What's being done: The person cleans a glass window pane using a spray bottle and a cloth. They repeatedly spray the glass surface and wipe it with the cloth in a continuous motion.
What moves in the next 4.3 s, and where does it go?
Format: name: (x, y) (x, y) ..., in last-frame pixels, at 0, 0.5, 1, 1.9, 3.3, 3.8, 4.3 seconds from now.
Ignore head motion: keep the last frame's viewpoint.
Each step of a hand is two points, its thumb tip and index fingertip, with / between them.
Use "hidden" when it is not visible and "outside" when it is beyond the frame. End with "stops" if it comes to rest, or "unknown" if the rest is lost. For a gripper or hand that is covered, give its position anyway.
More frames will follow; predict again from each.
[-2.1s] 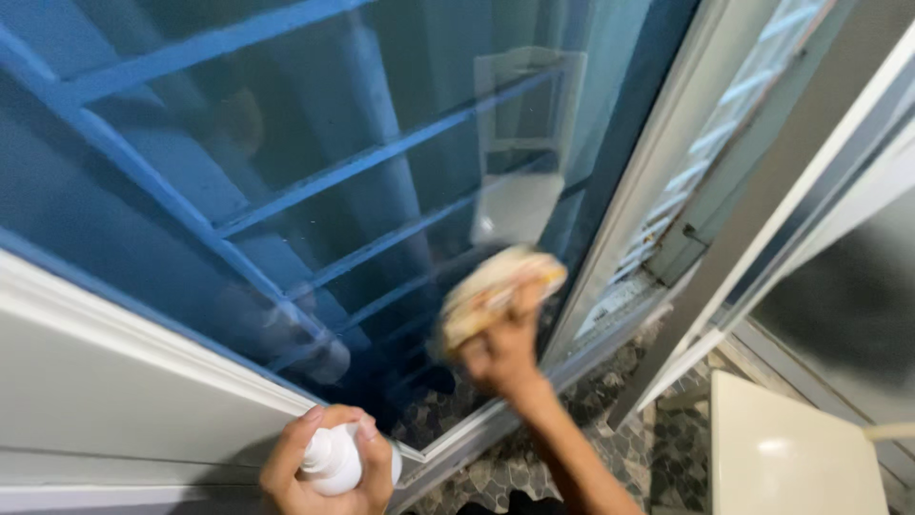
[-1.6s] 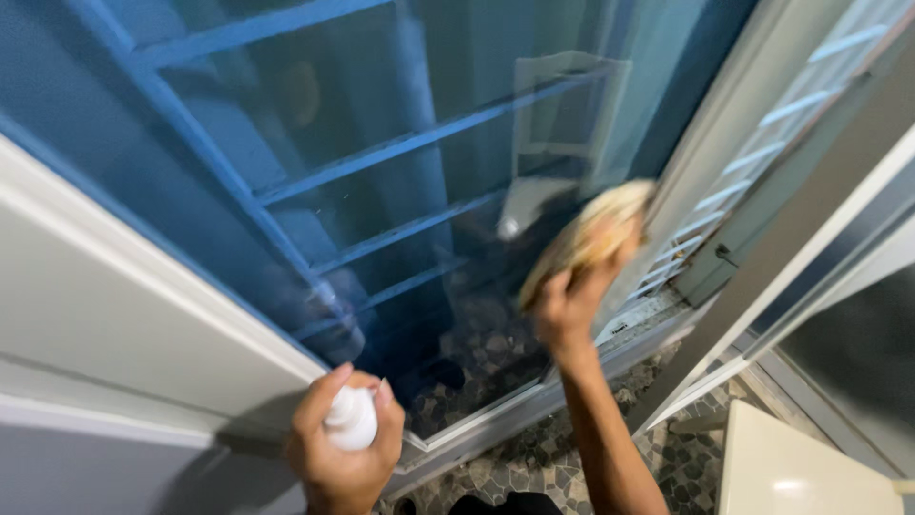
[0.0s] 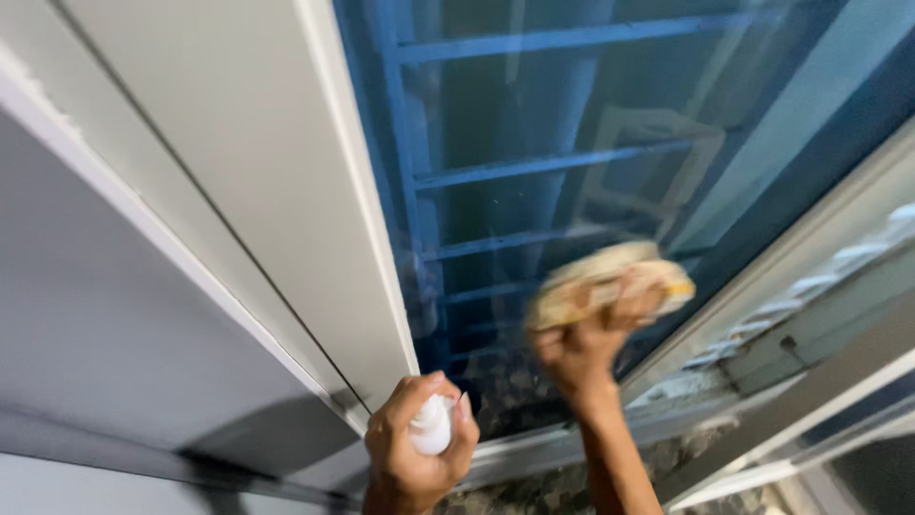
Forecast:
white spray bottle: (430, 425) (434, 401) (481, 424) (538, 400) (633, 318) (624, 329) (657, 320)
cream and yellow cloth: (610, 288) (639, 241) (721, 160) (623, 284) (627, 315) (632, 320) (649, 330)
left hand: (467, 393)/(433, 366) (464, 373)/(431, 345) (502, 395)/(476, 374) (563, 386)/(532, 355) (654, 309)/(644, 271) (643, 315)/(640, 294) (667, 311)/(697, 286)
right hand: (527, 306)/(559, 255) (536, 279)/(548, 233) (615, 224)/(673, 173) (563, 312)/(601, 282) (554, 351)/(607, 315) (564, 352)/(613, 323) (584, 353)/(633, 325)

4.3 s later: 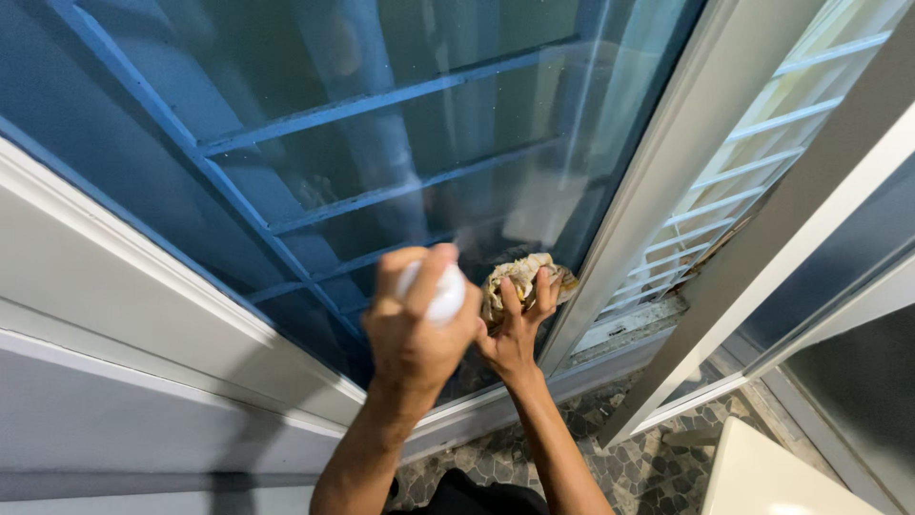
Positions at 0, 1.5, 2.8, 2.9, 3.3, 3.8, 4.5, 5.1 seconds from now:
white spray bottle: (435, 290) (276, 394) (284, 421) (303, 420) (282, 421) (257, 447) (231, 446) (192, 468)
cream and yellow cloth: (526, 285) (515, 161) (500, 193) (391, 217) (372, 207) (367, 248) (285, 291) (406, 203)
left hand: (466, 275)/(445, 251) (333, 363)/(237, 368) (335, 390)/(241, 395) (353, 388)/(260, 393) (337, 387)/(234, 389) (316, 412)/(212, 418) (290, 407)/(174, 411) (257, 426)/(132, 435)
right hand: (470, 318)/(506, 283) (443, 209)/(442, 157) (447, 236)/(472, 192) (353, 281)/(344, 251) (336, 267)/(326, 232) (336, 268)/(312, 232) (247, 323)/(221, 312) (350, 247)/(344, 197)

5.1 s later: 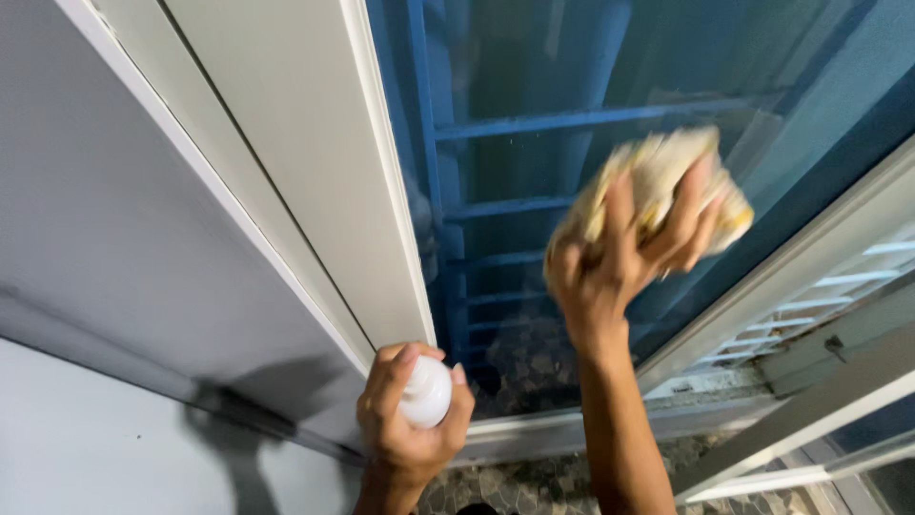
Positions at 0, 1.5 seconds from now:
white spray bottle: (425, 391) (535, 389)
cream and yellow cloth: (652, 205) (731, 235)
left hand: (461, 370)/(408, 344) (566, 380)/(545, 339)
right hand: (566, 231)/(592, 184) (658, 237)/(692, 202)

